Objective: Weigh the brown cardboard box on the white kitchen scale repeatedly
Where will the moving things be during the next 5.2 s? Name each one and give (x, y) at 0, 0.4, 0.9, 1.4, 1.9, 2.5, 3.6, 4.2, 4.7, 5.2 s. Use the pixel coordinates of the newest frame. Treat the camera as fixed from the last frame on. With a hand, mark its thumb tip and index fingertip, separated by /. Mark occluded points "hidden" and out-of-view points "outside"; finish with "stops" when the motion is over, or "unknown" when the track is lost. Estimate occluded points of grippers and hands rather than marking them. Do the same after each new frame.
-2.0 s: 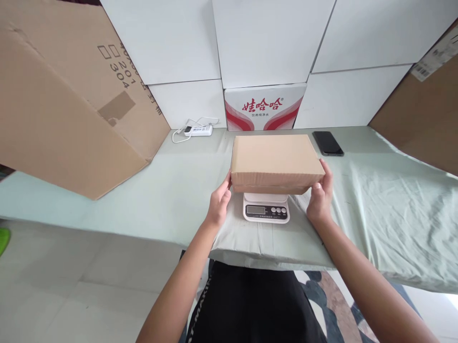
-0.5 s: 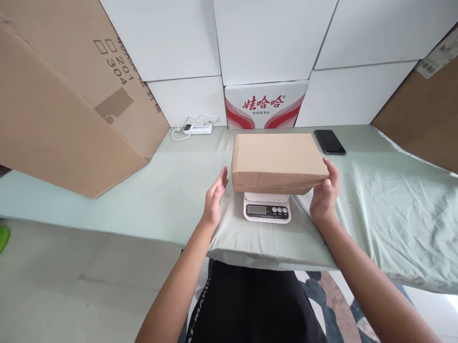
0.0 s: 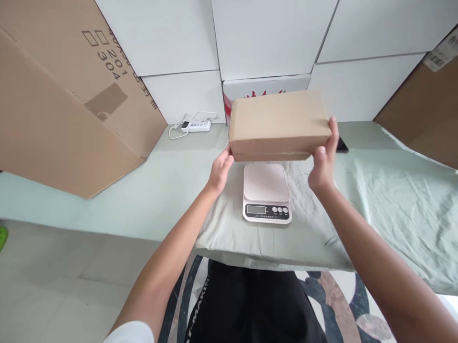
small brown cardboard box: (278, 126) (271, 137) (270, 141) (270, 141) (270, 141) (270, 141) (270, 141) (270, 141) (274, 130) (284, 160)
left hand: (236, 156)/(239, 142) (249, 160)/(243, 143) (247, 162)/(243, 146) (204, 141)/(207, 138) (203, 146)/(208, 141) (206, 147)/(212, 141) (206, 144)/(206, 161) (226, 147)/(231, 146) (229, 144)/(238, 141) (228, 185)/(237, 168)

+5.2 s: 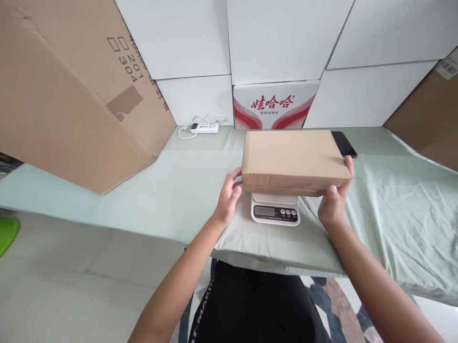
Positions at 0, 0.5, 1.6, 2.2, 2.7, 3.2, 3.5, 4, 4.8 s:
small brown cardboard box: (293, 162) (289, 166) (288, 166) (288, 166) (288, 166) (289, 166) (293, 156) (276, 137) (277, 143)
left hand: (239, 185)/(247, 169) (238, 185)/(245, 171) (220, 176)/(227, 171) (223, 176)/(229, 172) (229, 178)/(237, 168) (239, 183)/(248, 172) (238, 176)/(251, 165) (239, 146)/(247, 144) (241, 147)/(247, 145)
right hand: (328, 187)/(342, 157) (326, 184)/(332, 161) (350, 179)/(344, 161) (348, 178)/(341, 162) (347, 180)/(341, 160) (339, 183)/(336, 161) (341, 176)/(345, 148) (300, 149)/(310, 134) (300, 152)/(308, 136)

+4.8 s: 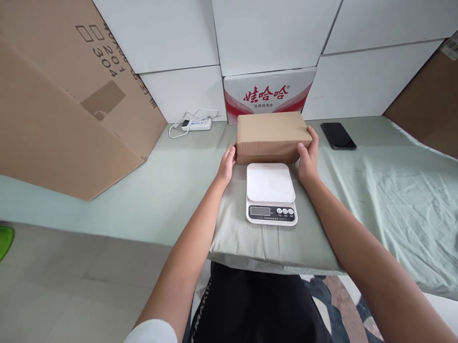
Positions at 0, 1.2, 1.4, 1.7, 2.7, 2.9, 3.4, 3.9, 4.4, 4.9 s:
small brown cardboard box: (273, 137) (273, 140) (273, 140) (273, 140) (273, 130) (279, 132) (284, 159) stops
left hand: (234, 143)/(241, 140) (206, 140)/(214, 135) (210, 139)/(218, 135) (222, 140)/(231, 140) (234, 143)/(241, 138) (230, 158)/(237, 145) (228, 185)/(239, 167) (229, 186)/(238, 167) (195, 177)/(205, 159) (208, 178)/(214, 159)
right hand: (296, 145)/(305, 128) (318, 142)/(322, 131) (314, 142)/(316, 132) (306, 143)/(307, 133) (299, 145)/(309, 121) (311, 163)/(327, 127) (323, 181)/(334, 152) (320, 183)/(331, 153) (355, 171)/(350, 156) (353, 168)/(342, 157)

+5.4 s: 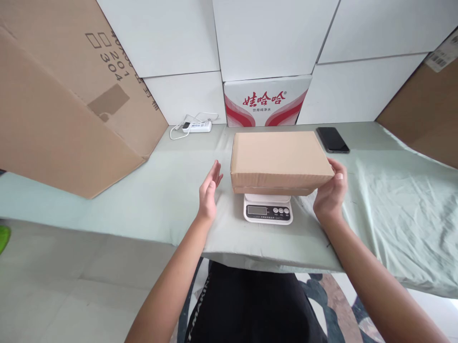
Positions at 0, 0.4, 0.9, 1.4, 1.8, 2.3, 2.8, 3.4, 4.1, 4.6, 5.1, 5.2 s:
small brown cardboard box: (279, 162) (279, 162) (283, 156) (269, 129) (270, 140) stops
left hand: (211, 179)/(218, 161) (216, 180)/(225, 163) (228, 181)/(241, 163) (234, 145)/(240, 135) (239, 148)/(246, 140) (238, 150)/(244, 142) (232, 145)/(233, 139) (209, 143)/(211, 137) (216, 143)/(218, 140) (221, 145)/(224, 142) (229, 148)/(233, 145) (231, 149)/(235, 145)
right hand: (342, 170)/(326, 160) (339, 172)/(324, 158) (335, 173)/(316, 156) (297, 144)/(294, 128) (300, 144)/(293, 135) (300, 146)/(295, 137) (304, 145)/(303, 133) (311, 143)/(312, 131) (309, 143)/(307, 133) (308, 144)/(305, 134) stops

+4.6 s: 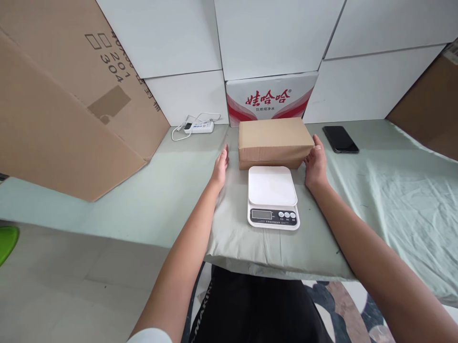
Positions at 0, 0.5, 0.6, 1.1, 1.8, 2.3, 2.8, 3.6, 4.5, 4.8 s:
small brown cardboard box: (275, 143) (275, 143) (275, 143) (275, 143) (275, 143) (283, 132) (284, 164) stops
left hand: (223, 146)/(227, 142) (231, 149)/(235, 145) (234, 150)/(238, 146) (238, 151)/(243, 146) (239, 152)/(244, 147) (239, 162)/(243, 142) (235, 190)/(242, 167) (234, 191)/(240, 169) (218, 183)/(221, 161) (221, 183)/(224, 161)
right hand: (314, 144)/(311, 134) (314, 144)/(309, 135) (314, 145)/(309, 135) (313, 145)/(306, 134) (300, 150)/(298, 138) (312, 157)/(323, 125) (315, 187)/(332, 158) (322, 186)/(334, 162) (344, 172)/(342, 159) (342, 166)/(335, 158)

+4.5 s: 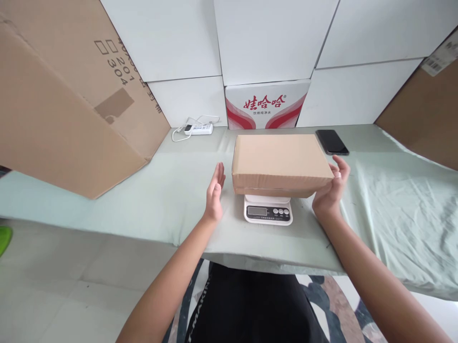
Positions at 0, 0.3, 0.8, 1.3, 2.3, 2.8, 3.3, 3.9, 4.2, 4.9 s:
small brown cardboard box: (280, 165) (280, 165) (280, 165) (280, 165) (280, 165) (280, 165) (280, 165) (281, 165) (282, 161) (272, 141)
left hand: (217, 181)/(219, 160) (220, 180)/(223, 160) (226, 180)/(230, 161) (230, 181)/(234, 161) (229, 179)/(233, 161) (230, 179)/(233, 161) (231, 180)/(234, 161) (233, 181)/(239, 161) (234, 178)/(241, 157) (238, 146)/(244, 145)
right hand: (333, 170)/(332, 159) (331, 166)/(325, 159) (329, 163)/(323, 160) (327, 163)/(319, 160) (332, 164)/(319, 163) (336, 165)/(321, 165) (332, 165)/(318, 167) (331, 169)/(316, 163) (337, 173)/(324, 153) (294, 147)/(297, 133)

